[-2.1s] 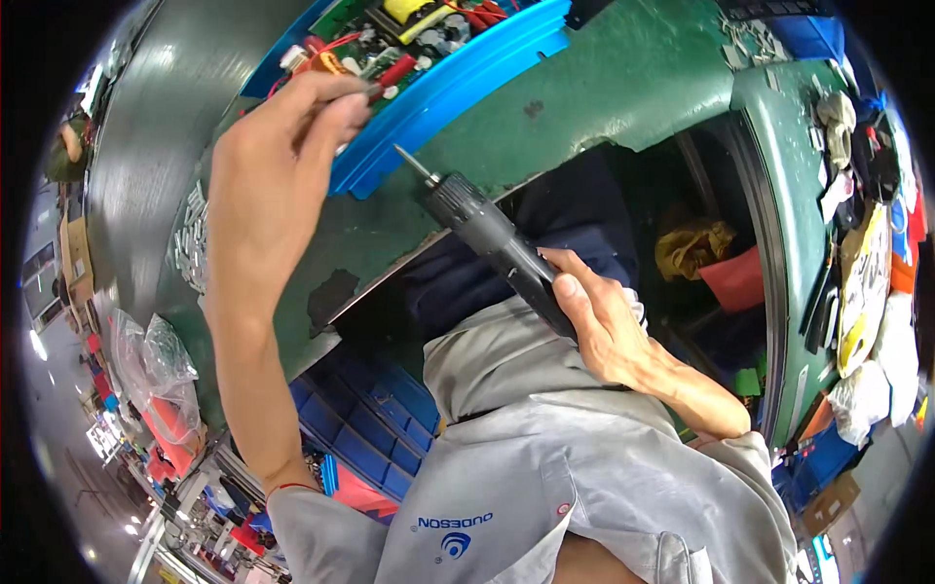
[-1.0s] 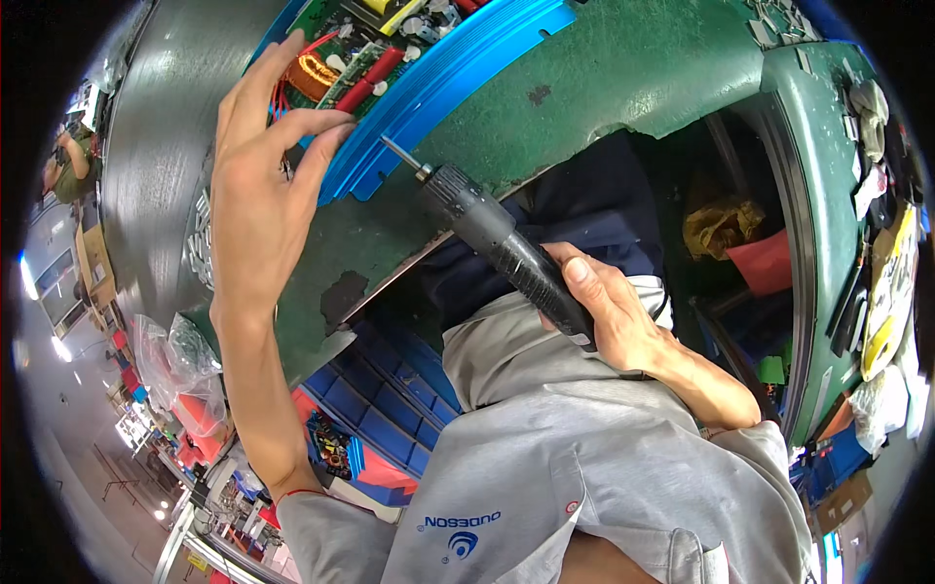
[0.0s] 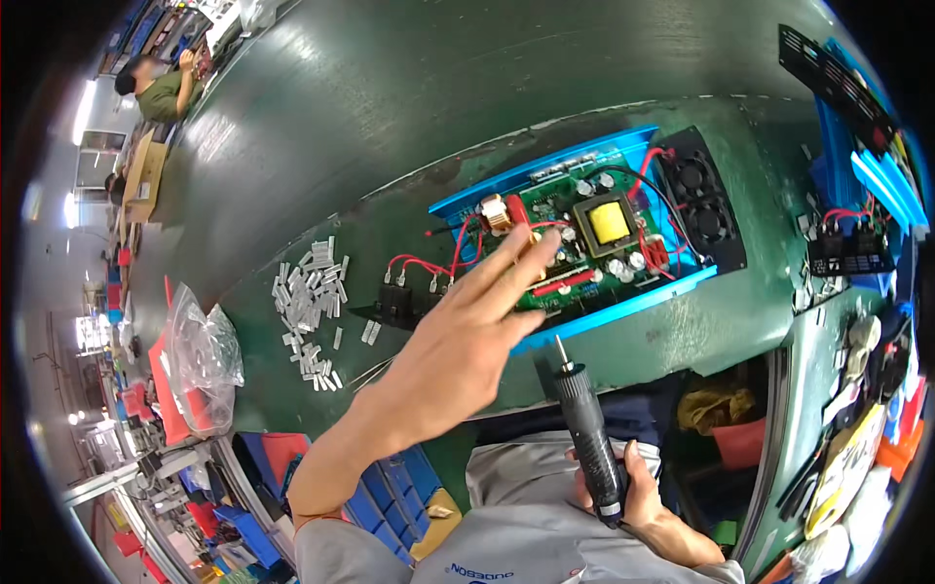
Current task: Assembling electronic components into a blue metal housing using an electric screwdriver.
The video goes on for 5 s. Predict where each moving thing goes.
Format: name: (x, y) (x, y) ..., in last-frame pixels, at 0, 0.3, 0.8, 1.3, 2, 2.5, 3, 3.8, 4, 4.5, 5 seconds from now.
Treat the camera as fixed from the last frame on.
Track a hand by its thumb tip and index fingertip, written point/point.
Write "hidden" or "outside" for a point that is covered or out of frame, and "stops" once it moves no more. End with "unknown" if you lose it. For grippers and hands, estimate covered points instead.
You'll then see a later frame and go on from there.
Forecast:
black electric screwdriver: (589, 435) (596, 436) (626, 425) (642, 401) (639, 407) (610, 409) (594, 409) (582, 401) (623, 402) (631, 393) (612, 418)
small silver metal clip: hidden hidden hidden hidden hidden hidden hidden hidden (343, 376) (441, 312) (581, 302)
left hand: (503, 339)/(536, 322) (527, 356)/(539, 323) (550, 347)/(566, 302) (317, 328)/(309, 317) (314, 344)/(307, 340) (331, 379)/(327, 375) (311, 370)/(304, 367) (328, 385)/(317, 381) (340, 380)/(333, 378) (426, 334)/(414, 325) (555, 319)/(558, 303)
right hand: (634, 438)/(562, 459) (631, 449)/(577, 456) (656, 432)/(593, 458) (671, 427)/(630, 417) (669, 428)/(627, 416) (646, 441)/(608, 436) (627, 442)/(607, 423) (626, 428)/(593, 416) (661, 406)/(601, 420) (668, 405)/(612, 410) (650, 435)/(595, 434)

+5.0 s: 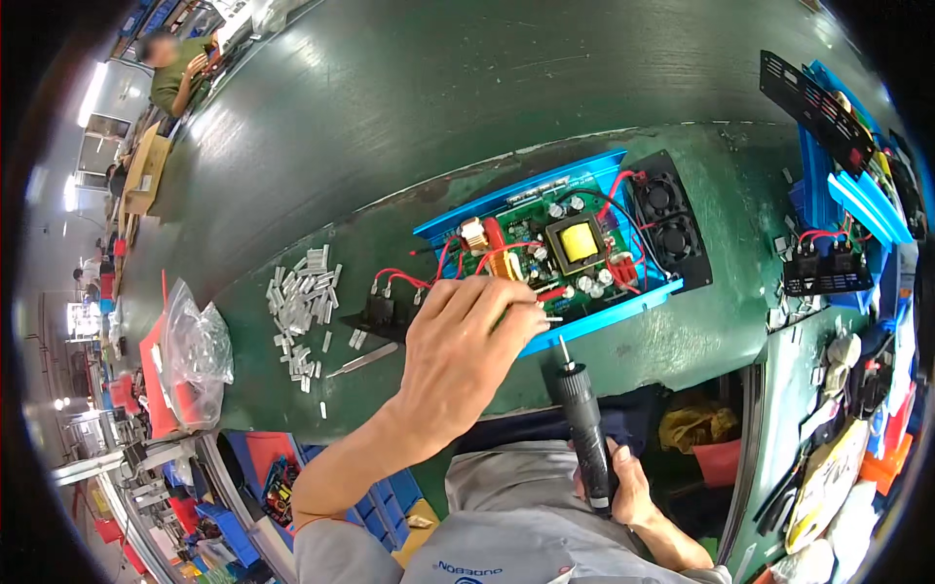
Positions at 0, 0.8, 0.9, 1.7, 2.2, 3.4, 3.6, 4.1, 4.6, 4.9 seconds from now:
black electric screwdriver: (584, 431) (588, 449) (587, 448) (630, 428) (617, 428) (580, 409) (586, 411) (593, 419) (588, 417) (585, 416)
small silver metal clip: (323, 410) (323, 410) (323, 410) (323, 410) (313, 394) (569, 296) hidden hidden hidden hidden
left hand: (526, 334)/(529, 319) (521, 345)/(536, 324) (516, 358)/(537, 332) (378, 371)/(364, 350) (314, 401)/(312, 398) (542, 290)/(549, 276) (541, 281)/(551, 270) (541, 301)/(547, 292) (537, 295)/(547, 286) (535, 296)/(546, 288)
right hand: (621, 448)/(569, 446) (632, 452)/(561, 470) (635, 451)/(560, 473) (651, 448)/(611, 438) (645, 452)/(605, 441) (616, 442)/(587, 428) (632, 434)/(582, 441) (630, 448)/(597, 436) (626, 447)/(596, 428) (626, 442)/(591, 431)

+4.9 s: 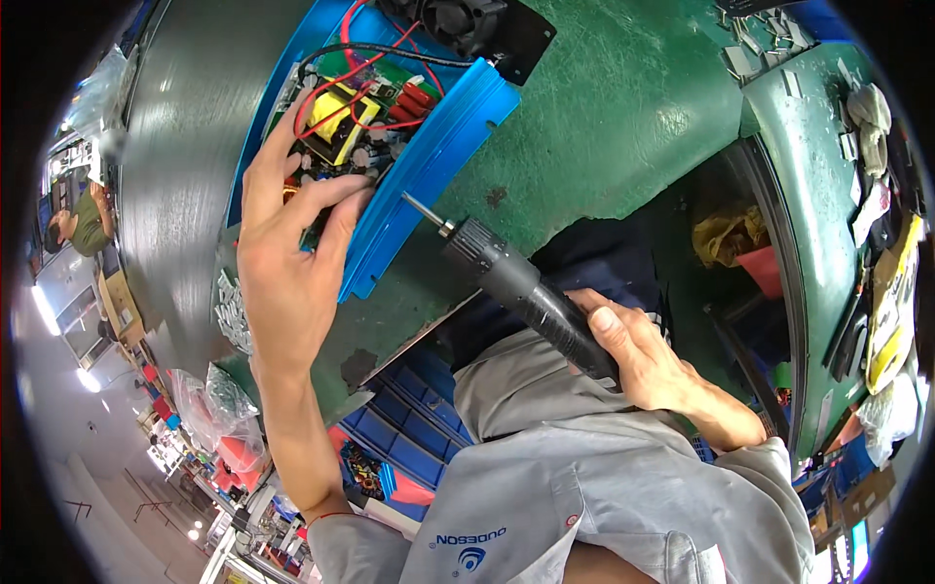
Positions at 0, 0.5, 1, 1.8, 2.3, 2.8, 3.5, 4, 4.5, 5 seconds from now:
black electric screwdriver: (526, 292) (519, 292) (568, 302) (578, 297) (587, 288) (643, 251) outside outside outside outside
blue metal housing with circuit board: (362, 143) (362, 143) (362, 143) (362, 143) (362, 143) (199, 84) (116, 240) stops
metal tweezers: (292, 346) (292, 346) (292, 346) (292, 346) (292, 346) (292, 346) (292, 346) (287, 331) (281, 313) (316, 298)
left hand: (349, 196)/(350, 181) (341, 193)/(344, 175) (380, 206)/(367, 195) (406, 244)/(391, 202) (395, 208)/(387, 149) (240, 59)/(217, 56) (256, 301)/(238, 291) (301, 339)/(287, 340) (303, 311)/(263, 293) (333, 304)/(308, 293)
right hand: (588, 313)/(553, 303) (582, 305)/(541, 307) (617, 281)/(545, 348) (637, 280)/(560, 337) (619, 272)/(542, 325) (687, 267)/(620, 270) (662, 13)/outside outside unknown

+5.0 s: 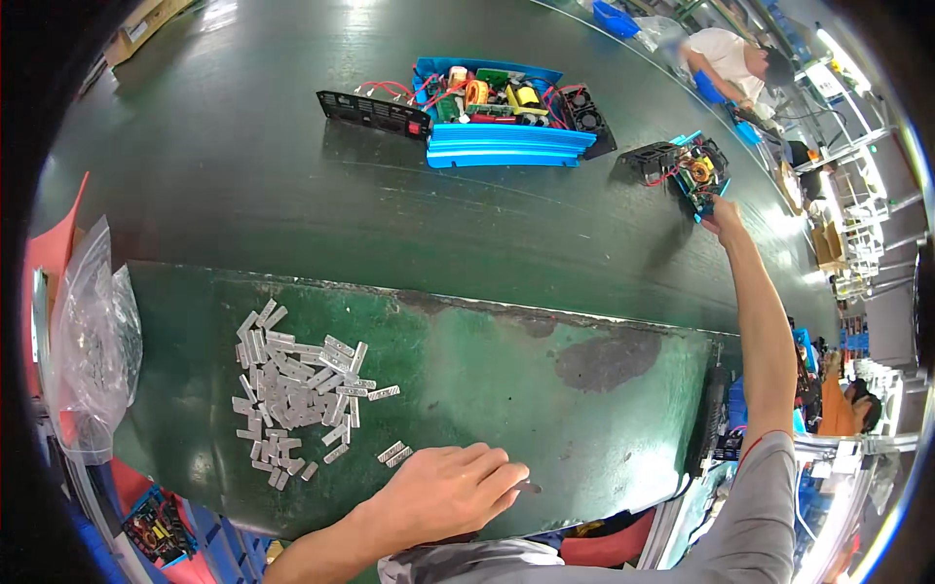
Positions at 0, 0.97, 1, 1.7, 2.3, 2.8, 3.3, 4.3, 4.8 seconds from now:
blue metal housing with circuit board: (698, 172) (612, 351) (607, 352) (580, 362) (564, 408) (566, 426) (571, 431) (584, 443) (561, 426)
metal tweezers: (523, 486) (479, 437) (483, 444) hidden hidden hidden hidden hidden (549, 541)
left hand: (510, 493)/(521, 478) (495, 430)/(500, 401) (498, 433)/(505, 405) (569, 449)/(582, 432) (561, 513)/(560, 509) (554, 515)/(564, 507) (560, 515)/(573, 504) (548, 521)/(568, 503) (546, 513)/(558, 500)
right hand: (711, 196)/(705, 202) (706, 427)/(697, 416) (705, 425)/(696, 411) (656, 504)/(687, 467) (699, 440)/(715, 423) (635, 399)/(645, 381) (641, 394)/(645, 379) (680, 494)/(687, 482) (637, 489)/(659, 472)

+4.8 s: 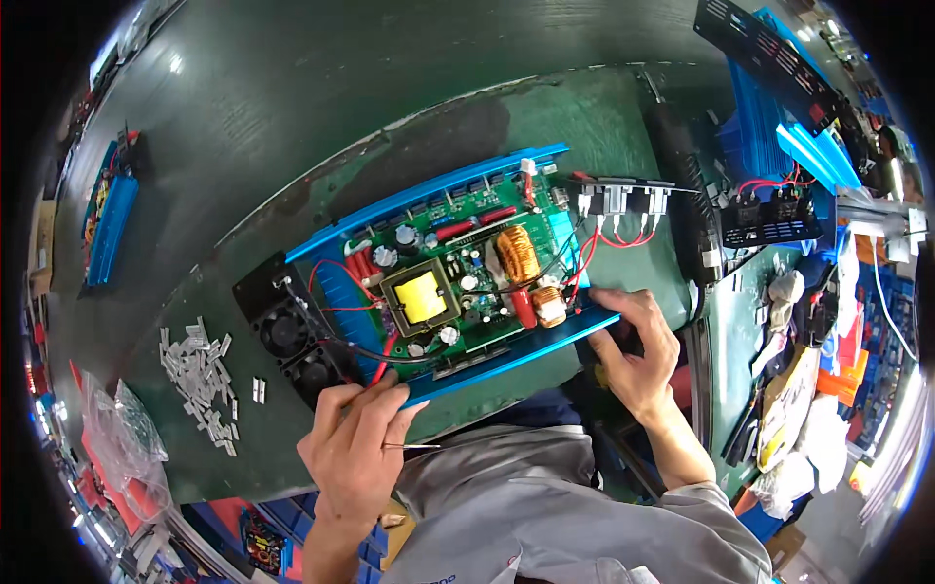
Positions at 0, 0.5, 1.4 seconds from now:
blue metal housing with circuit board: (446, 280) (428, 296) (478, 230)
metal tweezers: (409, 445) (403, 457) (232, 432)
left hand: (411, 406)/(395, 391) (401, 420)/(385, 405) (223, 429)/(212, 419)
right hand: (588, 328)/(600, 296) (574, 337)/(582, 315) (632, 298)/(649, 260)

